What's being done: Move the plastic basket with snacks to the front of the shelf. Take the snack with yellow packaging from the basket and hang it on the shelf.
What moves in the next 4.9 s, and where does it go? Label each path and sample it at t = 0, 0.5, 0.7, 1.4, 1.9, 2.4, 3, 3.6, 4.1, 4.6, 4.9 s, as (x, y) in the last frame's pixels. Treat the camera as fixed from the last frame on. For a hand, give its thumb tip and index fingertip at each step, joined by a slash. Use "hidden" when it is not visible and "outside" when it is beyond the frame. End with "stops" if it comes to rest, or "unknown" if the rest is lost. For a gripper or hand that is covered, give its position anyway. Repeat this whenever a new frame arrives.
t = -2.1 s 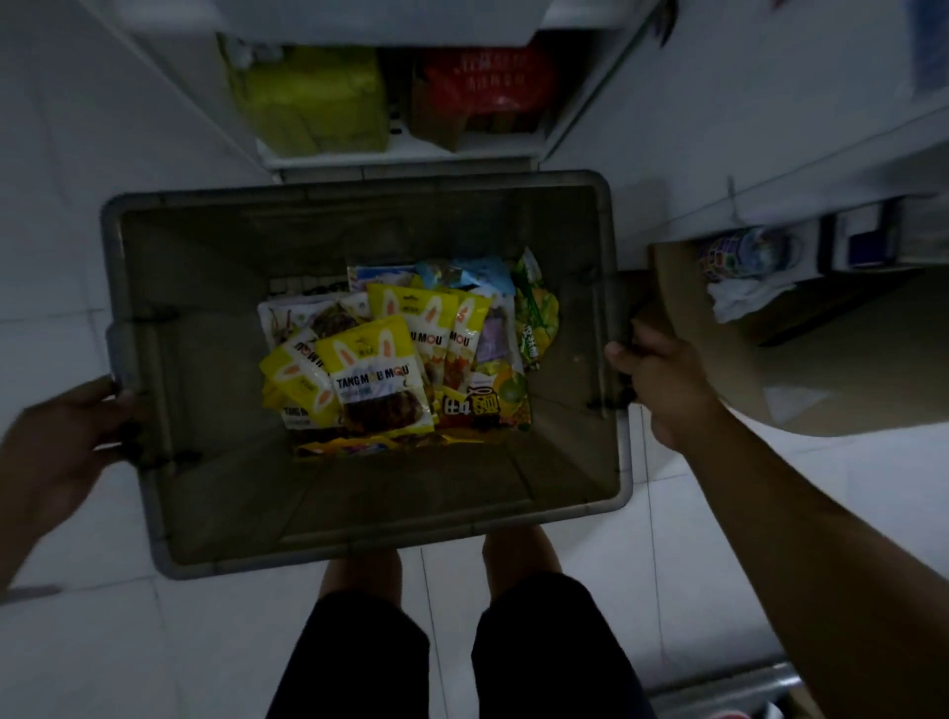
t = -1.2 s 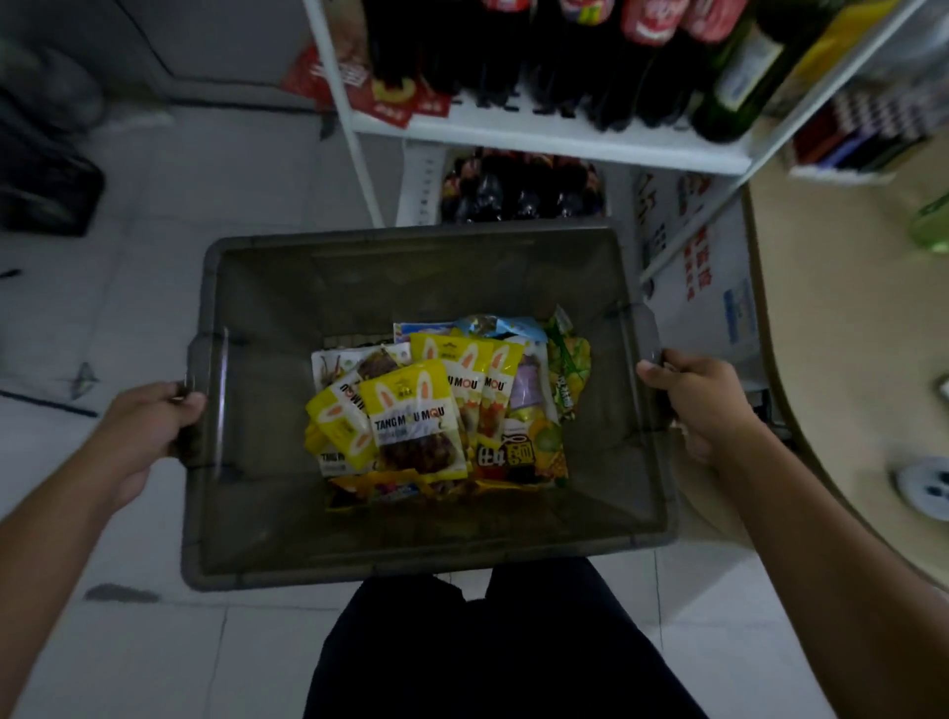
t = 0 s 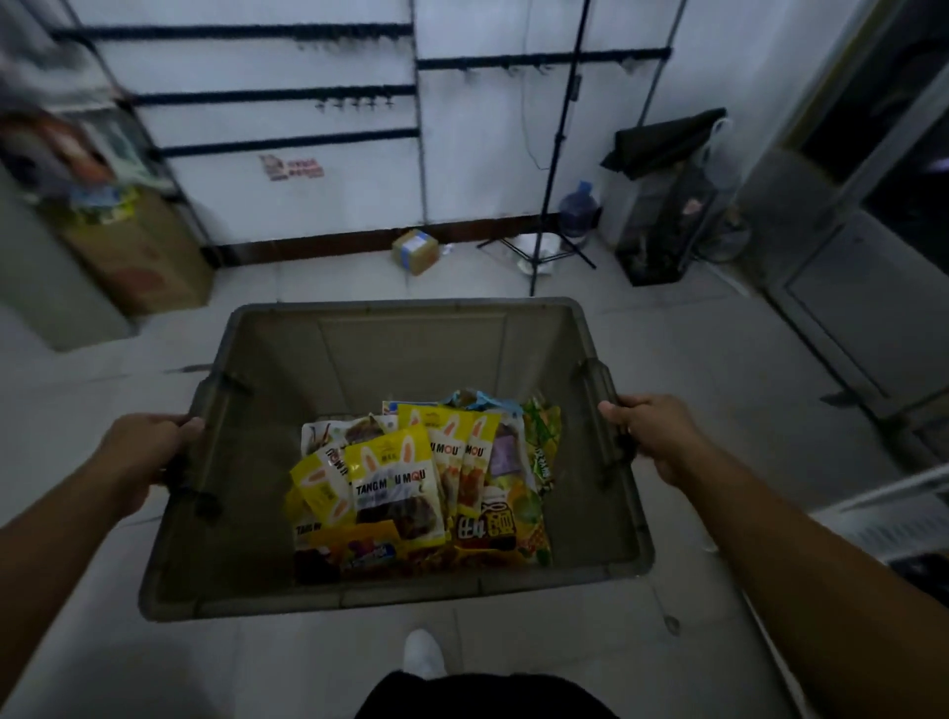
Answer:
gray translucent plastic basket: (403, 457) (291, 391) (275, 369) (242, 269) (255, 223) (273, 212) (288, 243) (301, 277) (307, 294) (314, 300) (314, 300)
left hand: (201, 421)/(196, 425) (45, 378)/(48, 384) (49, 347)/(47, 356) (88, 212)/(87, 217) (125, 152)/(128, 151) (160, 150)/(162, 155) (186, 195)/(187, 199) (216, 244)/(215, 246) (230, 264)/(231, 265) (235, 259)/(232, 257) (263, 272)/(266, 267)
right hand: (603, 405)/(606, 400) (426, 297)/(431, 296) (396, 265)/(401, 267) (342, 164)/(346, 172) (330, 139)/(336, 146) (336, 131)/(346, 138) (333, 168)/(346, 172) (346, 221)/(357, 223) (354, 246)/(362, 246) (330, 238)/(335, 230) (312, 247)/(317, 245)

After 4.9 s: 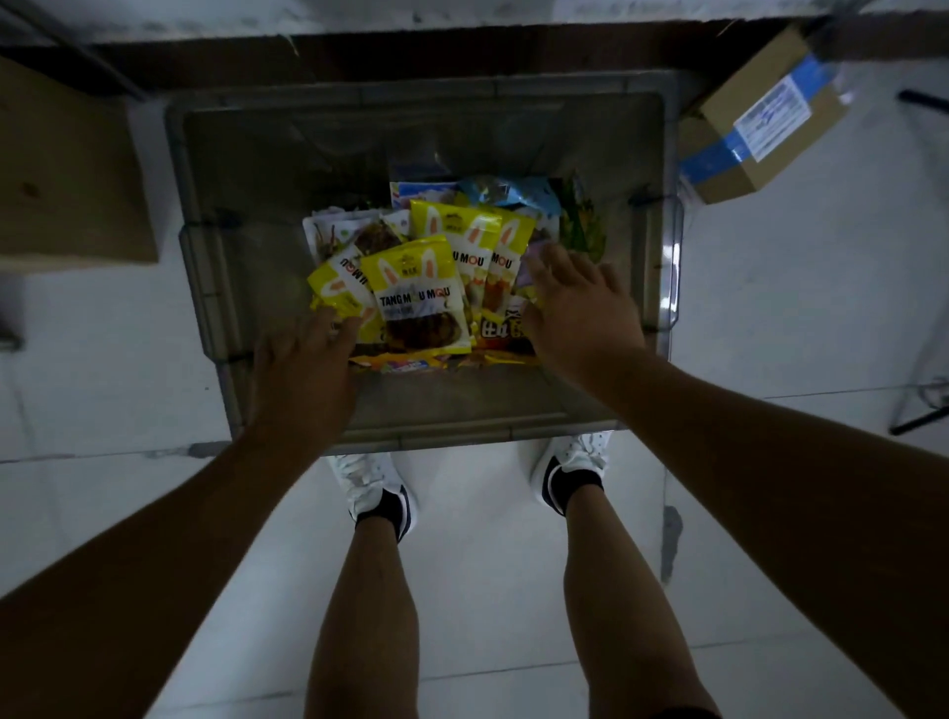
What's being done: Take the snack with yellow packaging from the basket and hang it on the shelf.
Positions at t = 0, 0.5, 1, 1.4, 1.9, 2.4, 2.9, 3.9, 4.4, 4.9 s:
yellow cola gummy packet: (417, 298) (417, 298) (421, 290) (425, 307) (376, 297) (356, 278) (329, 264) outside hidden hidden
yellow cola gummy packet: hidden hidden hidden (408, 244) (408, 244) (423, 299) (441, 267) hidden hidden hidden
left hand: (348, 373)/(346, 323) (411, 348)/(402, 304) (422, 277)/(351, 268) (391, 290)/(378, 290) (344, 299)/(342, 288) (310, 282)/(319, 281) (273, 258)/(289, 260) unknown
right hand: (525, 297)/(528, 251) (475, 293)/(486, 265) (482, 265)/(495, 240) (485, 265)/(498, 241) (471, 264)/(474, 257) (428, 269)/(439, 270) (490, 256)/(477, 237) unknown

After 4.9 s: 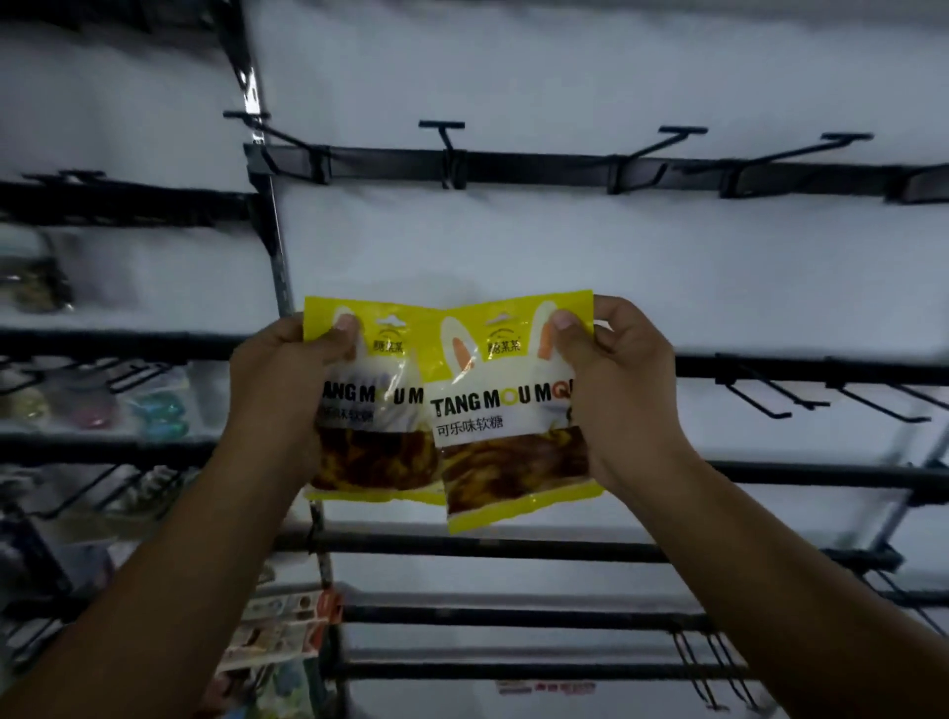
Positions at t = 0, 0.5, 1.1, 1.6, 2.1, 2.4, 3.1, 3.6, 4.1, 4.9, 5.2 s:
yellow cola gummy packet: (377, 397) (333, 338) (313, 273) (315, 275) (335, 263) (345, 268) (337, 255) (338, 252) (333, 253) stops
yellow cola gummy packet: (513, 408) (501, 346) (458, 317) (442, 306) (455, 285) (464, 272) (461, 275) (464, 267) stops
left hand: (357, 312)/(357, 317) (320, 213)/(324, 230) (245, 156)/(243, 172) (243, 167)/(245, 182) (281, 182)/(281, 193) (274, 187)/(254, 180) (308, 264)/(313, 244) (334, 291)/(336, 266) (351, 318)/(363, 291) (418, 456)/(419, 421) (443, 529)/(444, 489)
right hand: (561, 312)/(554, 328) (568, 222)/(563, 246) (480, 186)/(475, 237) (451, 186)/(446, 228) (471, 168)/(461, 206) (486, 155)/(472, 193) (489, 169)/(477, 194) (492, 182)/(478, 208) (485, 196)/(495, 194) (480, 411)/(500, 375) (486, 509)/(494, 477)

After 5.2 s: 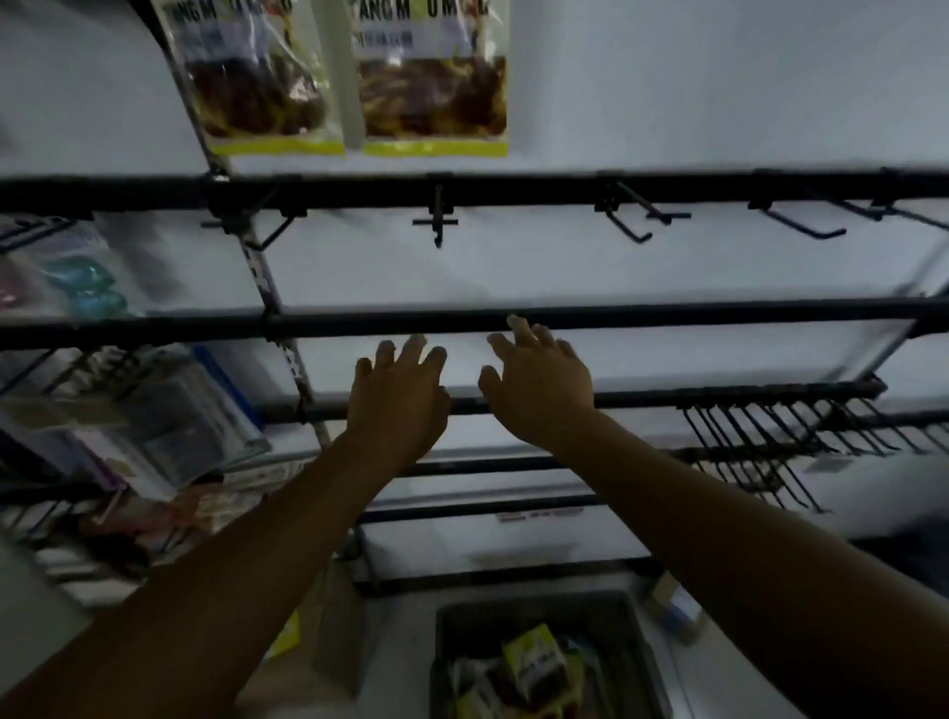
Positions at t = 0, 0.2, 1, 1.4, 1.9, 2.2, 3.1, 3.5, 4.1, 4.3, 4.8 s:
yellow cola gummy packet: (537, 663) (537, 663) (537, 663) (537, 663) (537, 663) (537, 663) (499, 674) (474, 689) (477, 688) (473, 678) (461, 664)
left hand: (440, 388)/(437, 347) (459, 444)/(455, 408) (494, 640)/(489, 611) (493, 699)/(490, 676) outside/(497, 707) (520, 694)/(514, 681) (496, 680)/(491, 668) (475, 676)/(473, 678) (477, 674)/(477, 674) (475, 667)/(477, 665) (463, 647)/(464, 650)
right hand: (486, 364)/(492, 330) (495, 436)/(500, 406) (524, 649)/(527, 628) (533, 712)/(535, 690) outside/(530, 703) (546, 699)/(546, 684) (551, 711)/(555, 693) (546, 696)/(556, 684) (535, 671)/(538, 674) (536, 672)/(535, 677) (544, 653)/(541, 663)

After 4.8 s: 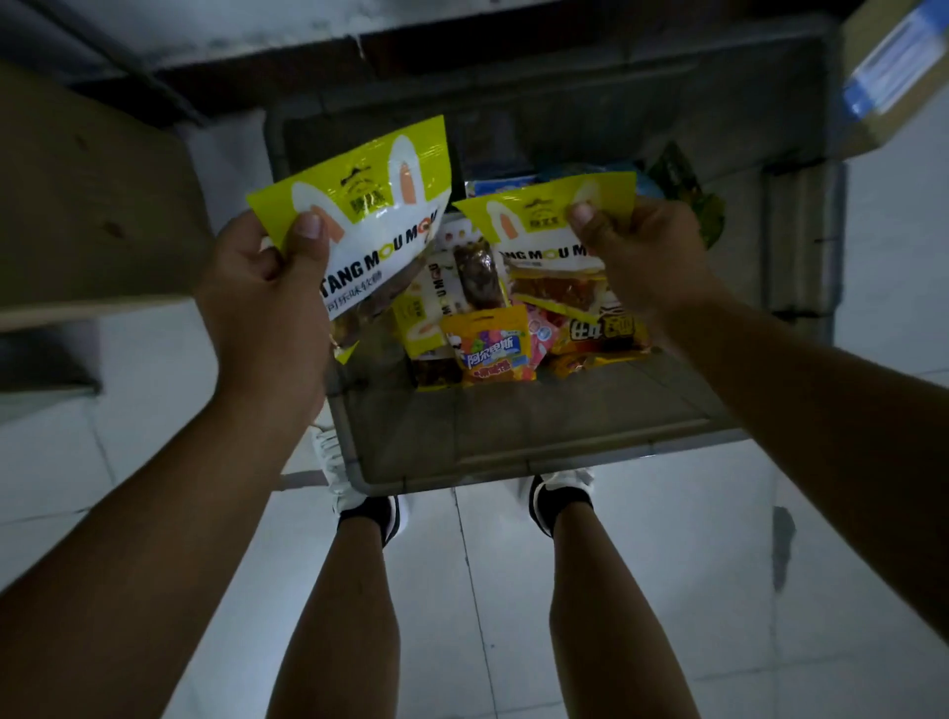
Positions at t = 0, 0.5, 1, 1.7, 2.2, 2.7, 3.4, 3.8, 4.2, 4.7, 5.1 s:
yellow bear gummy packet: (549, 248) outside hidden hidden hidden hidden hidden hidden hidden hidden hidden

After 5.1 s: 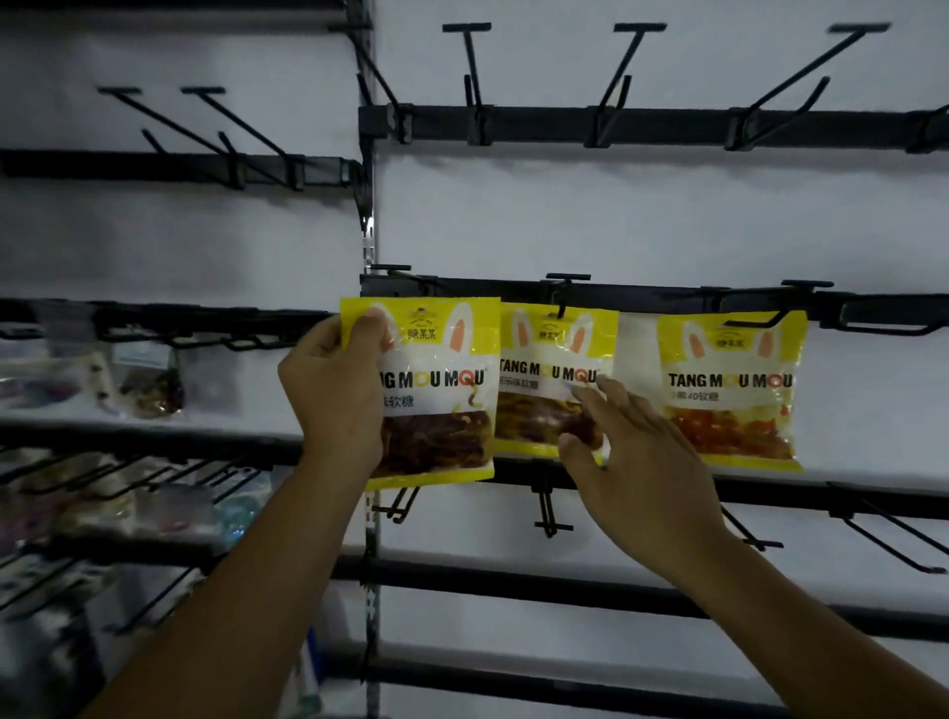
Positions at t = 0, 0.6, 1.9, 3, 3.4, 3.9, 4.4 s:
yellow cola gummy packet: (427, 390) (408, 377) (408, 377) (413, 367) (407, 370) hidden hidden
left hand: (379, 320)/(384, 339) (359, 304)/(363, 331) (367, 305)/(373, 326) (431, 428)/(427, 382) (474, 579)/(476, 539) outside/(527, 686) outside
right hand: (568, 430)/(573, 378) (548, 440)/(556, 391) (545, 449)/(549, 396) (584, 510)/(595, 464) (597, 592)/(604, 540) outside/(609, 700) outside

